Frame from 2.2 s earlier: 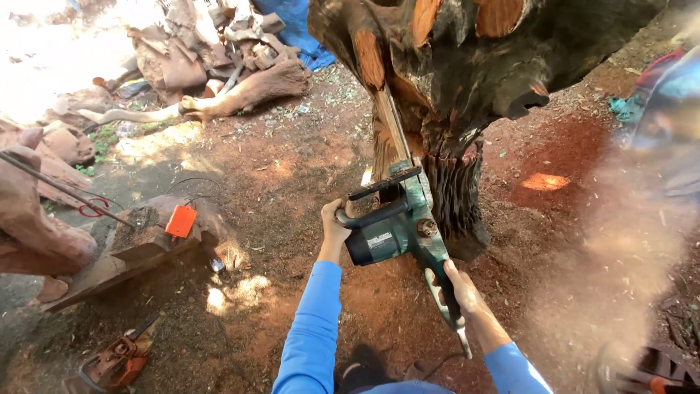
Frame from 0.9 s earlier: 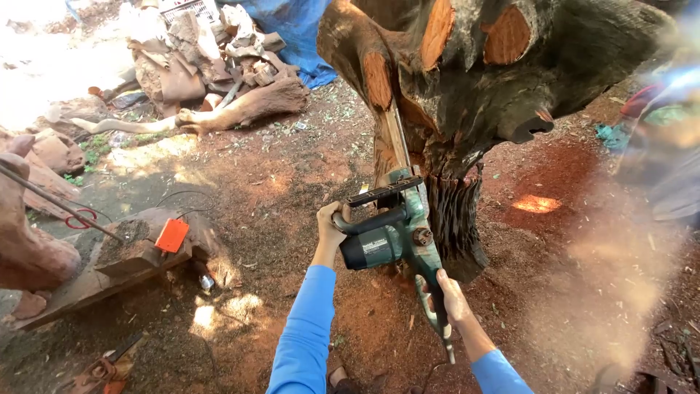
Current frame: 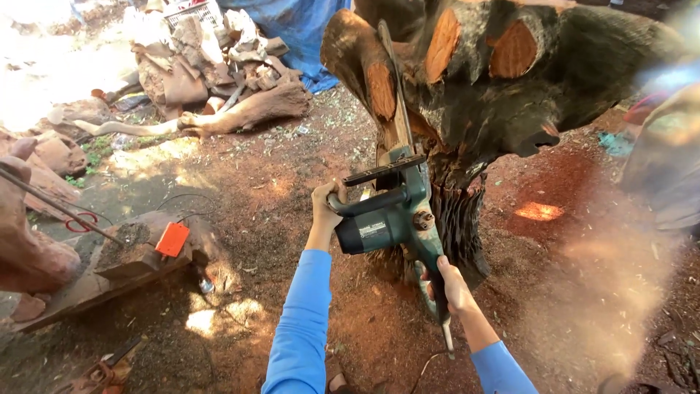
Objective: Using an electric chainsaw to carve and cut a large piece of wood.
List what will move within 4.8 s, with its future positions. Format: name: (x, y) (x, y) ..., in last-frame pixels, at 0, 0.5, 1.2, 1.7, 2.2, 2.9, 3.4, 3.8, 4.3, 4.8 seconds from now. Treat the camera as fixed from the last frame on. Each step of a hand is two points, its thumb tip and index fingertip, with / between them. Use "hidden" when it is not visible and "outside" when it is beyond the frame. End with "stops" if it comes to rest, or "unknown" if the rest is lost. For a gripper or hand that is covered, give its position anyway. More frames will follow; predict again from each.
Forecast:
green electric chainsaw: (408, 208) (411, 218) (405, 208) (404, 196) (409, 217) (412, 236) (407, 216) (408, 215) (415, 245) (413, 234)
left hand: (342, 187)/(339, 199) (348, 200)/(337, 213) (341, 185)/(337, 200) (339, 176)/(335, 190) (344, 198)/(341, 212) (350, 215)/(336, 231) (343, 196)/(342, 210) (343, 195)/(341, 210) (353, 229)/(342, 240) (351, 215)/(342, 233)
right hand: (442, 255)/(422, 277) (445, 267)/(428, 292) (437, 254)/(418, 275) (437, 241)/(420, 267) (442, 264)/(425, 288) (447, 284)/(432, 309) (441, 261)/(425, 285) (440, 260)/(425, 285) (453, 292)/(435, 315) (450, 280)/(433, 306)

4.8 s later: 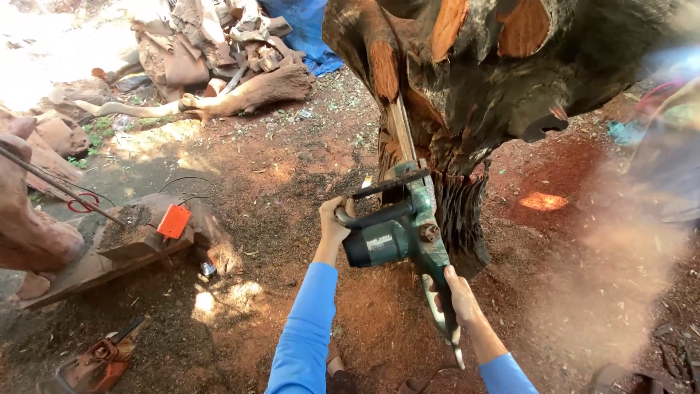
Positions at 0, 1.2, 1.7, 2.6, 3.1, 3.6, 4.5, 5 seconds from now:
green electric chainsaw: (413, 220) (403, 205) (402, 181) (413, 165) (414, 168) (408, 170) (409, 177) (406, 182)
left hand: (350, 199)/(342, 217) (341, 184)/(336, 197) (339, 159)/(335, 174) (342, 148)/(342, 149) (343, 150)/(342, 153) (346, 152)/(344, 163) (343, 160)/(341, 172) (345, 162)/(341, 176)
right hand: (449, 267)/(431, 292) (433, 248)/(419, 271) (434, 224)/(418, 249) (469, 205)/(437, 228) (458, 210)/(433, 225) (440, 211)/(423, 237) (440, 217)/(424, 248) (435, 223)/(420, 251)

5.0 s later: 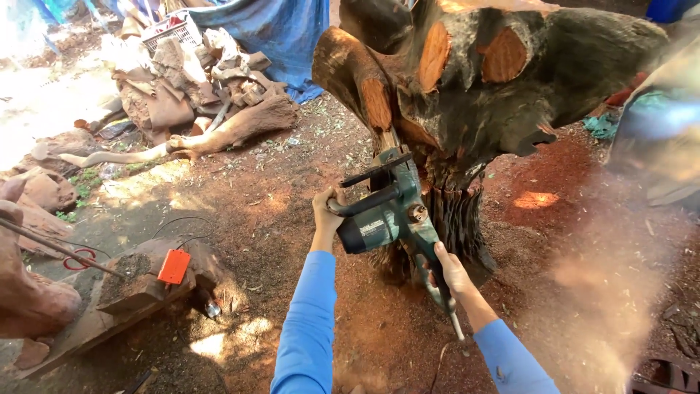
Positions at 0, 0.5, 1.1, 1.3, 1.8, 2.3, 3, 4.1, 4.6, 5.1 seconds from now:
green electric chainsaw: (402, 205) (414, 228) (417, 234) (417, 234) (415, 234) (414, 233) (411, 228) (398, 187) stops
left hand: (341, 192)/(338, 205) (349, 217)/(346, 230) (352, 220)/(349, 237) (351, 218)/(349, 237) (350, 220)/(349, 236) (352, 220)/(345, 238) (348, 211)/(346, 228) (337, 174)/(334, 191) (339, 176)/(339, 189) (342, 174)/(342, 188)
right hand: (436, 242)/(425, 271) (453, 270)/(442, 302) (457, 275)/(445, 308) (455, 274)/(443, 305) (455, 275)/(442, 306) (453, 274)/(441, 305) (444, 265)/(429, 290) (433, 222)/(421, 252) (434, 220)/(423, 253) (439, 216)/(424, 249)

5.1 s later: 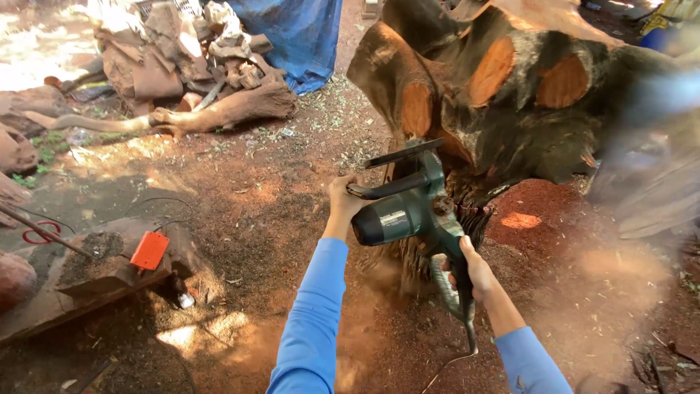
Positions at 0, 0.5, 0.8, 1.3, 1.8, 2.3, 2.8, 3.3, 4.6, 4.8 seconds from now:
green electric chainsaw: (425, 199) (440, 203) (443, 203) (442, 202) (439, 200) (434, 206) (427, 210) (437, 204) stops
left hand: (361, 178)/(360, 192) (368, 198)/(358, 192) (367, 197)/(354, 191) (366, 195)/(351, 191) (376, 202)/(364, 190) (442, 197)/(421, 194) (447, 200)/(419, 197) (448, 188)/(418, 187) stops
right hand: (466, 235)/(445, 267) (499, 246)/(474, 264) (509, 248)/(483, 266) (511, 246)/(486, 265) (488, 245)/(466, 264) (459, 248)/(438, 265) (445, 249)/(430, 266) (462, 242)/(446, 268) (477, 245)/(460, 276) (471, 245)/(454, 275)

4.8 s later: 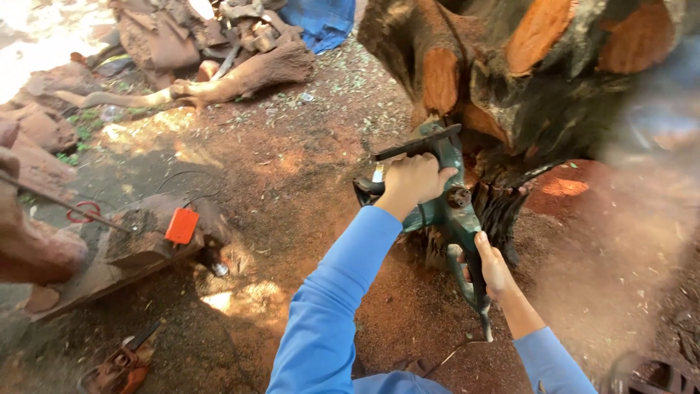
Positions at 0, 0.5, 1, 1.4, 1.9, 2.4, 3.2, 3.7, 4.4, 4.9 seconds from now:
green electric chainsaw: (446, 190) (437, 194) (440, 187) (444, 189) (446, 188) (446, 189) (447, 188) (446, 203) (428, 195) (431, 192)
left hand: (453, 172)/(422, 174) (445, 181)/(418, 184) (448, 170)/(418, 175) (450, 170)/(420, 177) (451, 168)/(420, 170) (451, 167)/(420, 170) (453, 167)/(425, 176) (441, 176)/(429, 173) (436, 187)/(410, 182) (437, 177)/(411, 177)
right hand: (480, 233)/(460, 263) (464, 232)/(445, 253) (471, 231)/(453, 258) (478, 231)/(458, 261) (481, 230)/(468, 261) (486, 229)/(467, 265) (488, 230)/(475, 268) (478, 237)/(461, 268) (451, 230)/(434, 256) (458, 230)/(444, 260)

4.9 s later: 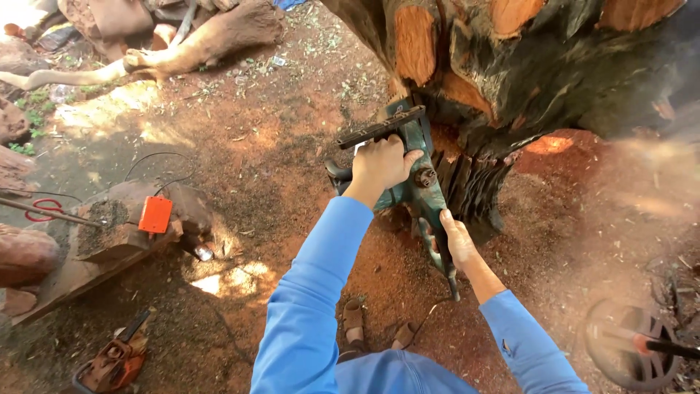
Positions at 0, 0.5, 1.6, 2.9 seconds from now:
green electric chainsaw: (413, 170) (417, 167) (410, 167) (416, 226)
left hand: (418, 155)/(391, 156) (422, 146)/(390, 149) (419, 158)/(387, 157) (414, 242)/(394, 235)
right hand: (443, 209)/(429, 240) (450, 209)/(435, 240) (433, 206)/(422, 224) (430, 280)/(439, 281)

